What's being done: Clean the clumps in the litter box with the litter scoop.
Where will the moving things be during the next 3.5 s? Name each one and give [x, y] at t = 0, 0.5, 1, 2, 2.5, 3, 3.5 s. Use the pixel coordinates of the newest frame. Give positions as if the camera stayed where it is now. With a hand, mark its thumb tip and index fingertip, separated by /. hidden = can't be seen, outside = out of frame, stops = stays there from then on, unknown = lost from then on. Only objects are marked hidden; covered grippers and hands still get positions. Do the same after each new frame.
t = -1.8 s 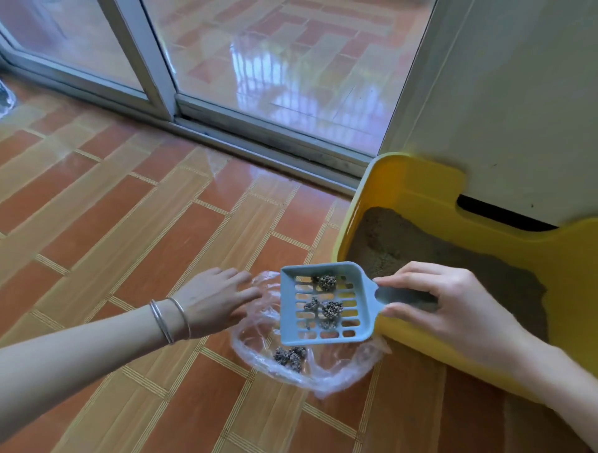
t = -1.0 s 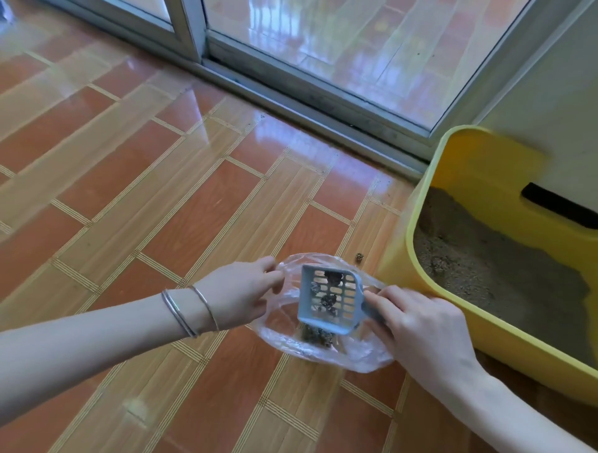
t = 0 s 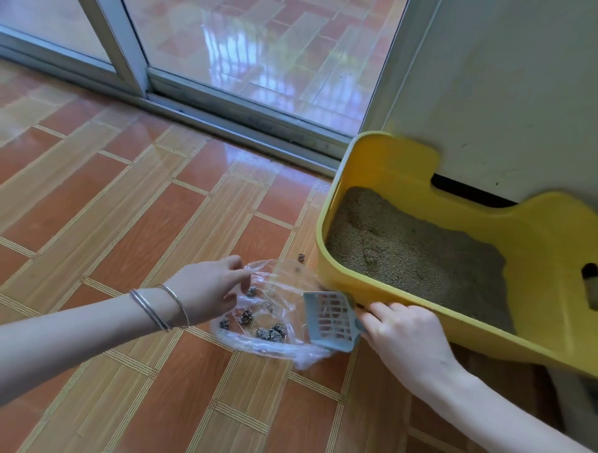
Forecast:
light blue litter scoop: [336, 321] [377, 321] [448, 265] [381, 229] [375, 226] [417, 234] [422, 243]
clear plastic bag: [269, 316] [296, 332] stops
left hand: [244, 290]/[250, 285] [251, 257]/[260, 247] [362, 284]/[358, 270] [364, 276]/[349, 276] stops
right hand: [368, 332]/[367, 323] [422, 331]/[408, 308] [474, 273]/[475, 261] [390, 235]/[390, 224] [395, 236]/[393, 223] [443, 249]/[442, 236] [450, 259]/[450, 244]

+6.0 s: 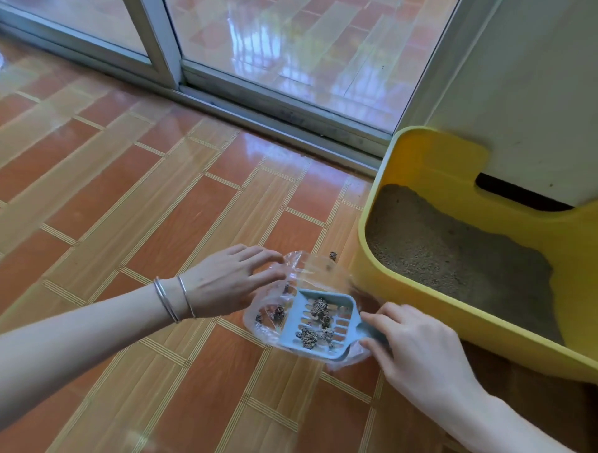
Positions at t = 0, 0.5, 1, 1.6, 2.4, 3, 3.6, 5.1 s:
light blue litter scoop: [330, 326] [340, 317] [350, 309] [368, 307] [500, 272] [464, 278] [408, 259] [470, 245]
clear plastic bag: [297, 313] [302, 315] [308, 317] [314, 314] [329, 322] stops

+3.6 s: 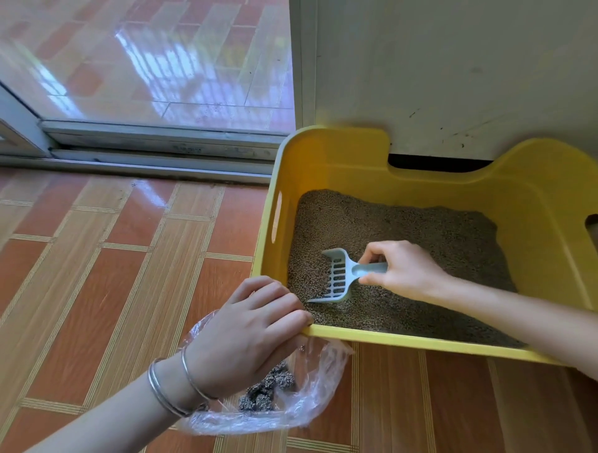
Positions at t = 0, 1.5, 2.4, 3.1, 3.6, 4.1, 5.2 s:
light blue litter scoop: [342, 275] [403, 235] [348, 219] [395, 236] [469, 253] [512, 282] [360, 275]
left hand: [306, 326]/[304, 319] [320, 328]/[303, 316] stops
right hand: [357, 280]/[361, 270] [424, 241]/[429, 235] [376, 230]/[377, 219] [431, 252]/[434, 237] [504, 256]/[502, 246] [547, 275]/[547, 267] [362, 281]/[364, 271]

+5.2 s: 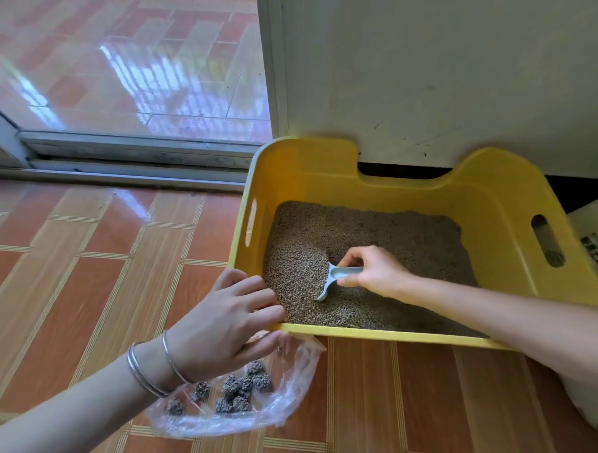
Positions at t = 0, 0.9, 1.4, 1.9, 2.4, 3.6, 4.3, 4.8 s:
light blue litter scoop: [334, 276] [352, 248] [360, 236] [363, 241] [357, 264] [271, 325] [203, 359] [272, 393]
clear plastic bag: [239, 390] [239, 390] [239, 390] [239, 390] [239, 390] [237, 386] [237, 381] [214, 391]
left hand: [290, 321]/[269, 323] [290, 321]/[268, 324] [291, 323]/[273, 325] [290, 322]/[270, 324] [289, 322]/[267, 323] [153, 397]/[172, 374] [136, 434]/[167, 407] [156, 406]/[186, 377]
right hand: [335, 282]/[337, 273] [385, 264]/[389, 251] [395, 254]/[400, 240] [400, 257]/[403, 244] [394, 278]/[395, 267] [322, 332]/[318, 309] [259, 320]/[258, 340] [321, 383]/[305, 371]

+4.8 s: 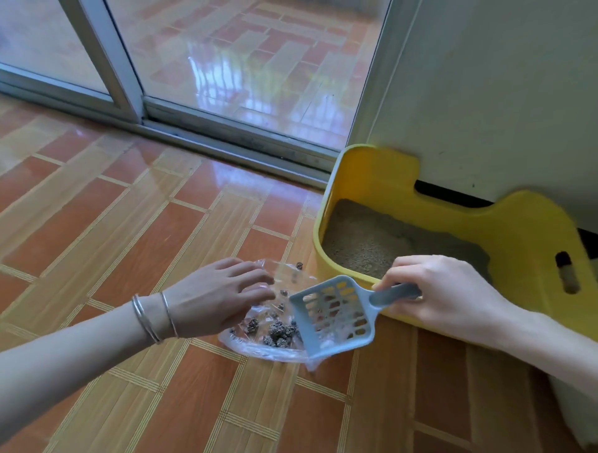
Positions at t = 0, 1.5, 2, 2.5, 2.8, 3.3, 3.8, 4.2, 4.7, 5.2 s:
light blue litter scoop: [346, 311] [472, 269] [403, 227] [385, 224] [408, 228] [437, 225] [444, 217] [436, 220] [430, 230] [422, 240]
clear plastic bag: [276, 319] [294, 323] stops
left hand: [249, 306]/[269, 295] [358, 295]/[365, 281] [366, 294]/[364, 285] [376, 291]/[364, 284] [386, 286]/[364, 282] stops
right hand: [385, 312]/[376, 300] [493, 275]/[493, 269] [408, 232]/[407, 224] [395, 232]/[395, 226] [432, 242]/[433, 232] [464, 244]/[468, 230] [471, 239]/[476, 224] [468, 241]/[472, 226] [462, 247]/[462, 234] [455, 254]/[452, 241]

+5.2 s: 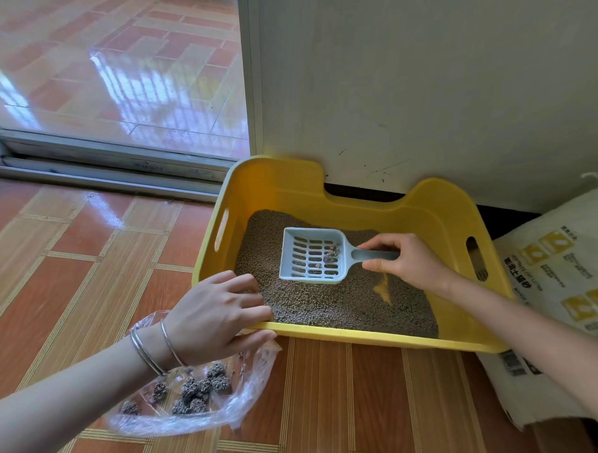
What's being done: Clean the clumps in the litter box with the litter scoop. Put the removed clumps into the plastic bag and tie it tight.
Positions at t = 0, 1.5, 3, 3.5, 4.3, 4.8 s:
light blue litter scoop: [327, 255] [174, 352] [387, 295] [424, 317] [407, 331] [407, 331]
clear plastic bag: [196, 388] [199, 378] [200, 372] [200, 372] [204, 368] [197, 373]
left hand: [277, 331]/[260, 324] [104, 394]/[128, 373] unknown
right hand: [361, 264]/[356, 251] [243, 344]/[222, 336] [420, 293]/[416, 281] [444, 317]/[445, 308] [248, 399]/[230, 393] [308, 402]/[277, 390]

